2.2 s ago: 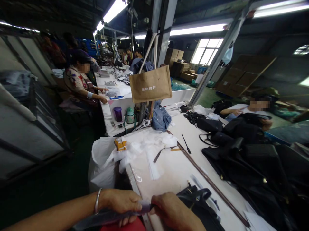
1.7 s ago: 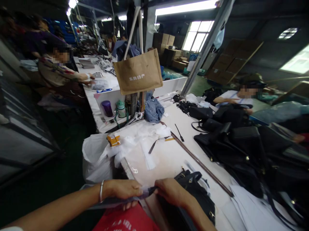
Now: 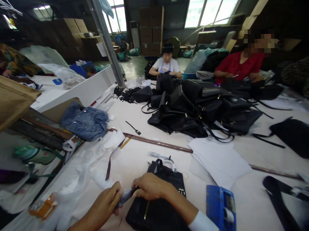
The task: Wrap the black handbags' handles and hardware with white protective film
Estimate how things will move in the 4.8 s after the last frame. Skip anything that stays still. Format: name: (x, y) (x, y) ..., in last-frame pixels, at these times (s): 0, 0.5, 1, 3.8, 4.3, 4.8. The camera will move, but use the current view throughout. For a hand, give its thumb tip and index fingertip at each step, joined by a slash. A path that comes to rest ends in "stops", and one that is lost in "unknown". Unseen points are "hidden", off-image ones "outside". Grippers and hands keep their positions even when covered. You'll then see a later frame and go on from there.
black handbag with gold zipper: (158, 204) (160, 202) (159, 197) hidden hidden (154, 201)
translucent protective film sleeve: (124, 198) (132, 186) (136, 177) hidden hidden (120, 191)
left hand: (124, 190)/(120, 198) (135, 179)/(130, 185) (137, 171)/(134, 177) unknown
right hand: (135, 195)/(136, 190) (150, 175)/(147, 173) (153, 170)/(150, 172) (283, 198)/(282, 206) (192, 162)/(194, 166) (146, 174)/(145, 176)

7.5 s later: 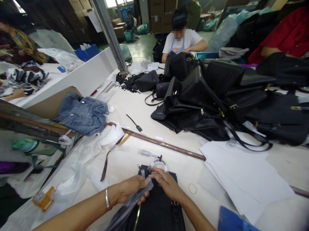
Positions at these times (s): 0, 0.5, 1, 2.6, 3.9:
black handbag with gold zipper: (157, 209) (155, 209) (159, 205) (150, 224) outside
translucent protective film sleeve: (128, 205) (131, 205) (139, 198) (148, 181) (161, 159)
left hand: (152, 180)/(150, 189) (157, 176)/(153, 186) unknown
right hand: (157, 178)/(151, 169) (160, 181)/(153, 167) (161, 186)/(154, 169) (171, 184)/(177, 176) outside/(171, 223)

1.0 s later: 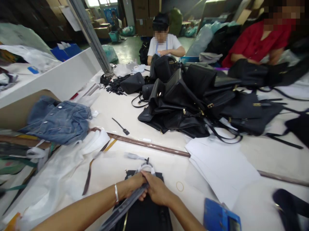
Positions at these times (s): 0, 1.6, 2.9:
black handbag with gold zipper: (146, 209) (138, 230) outside
translucent protective film sleeve: (125, 205) (133, 186) (146, 161)
right hand: (149, 189)/(141, 172) (156, 185)/(164, 176) outside/(160, 225)

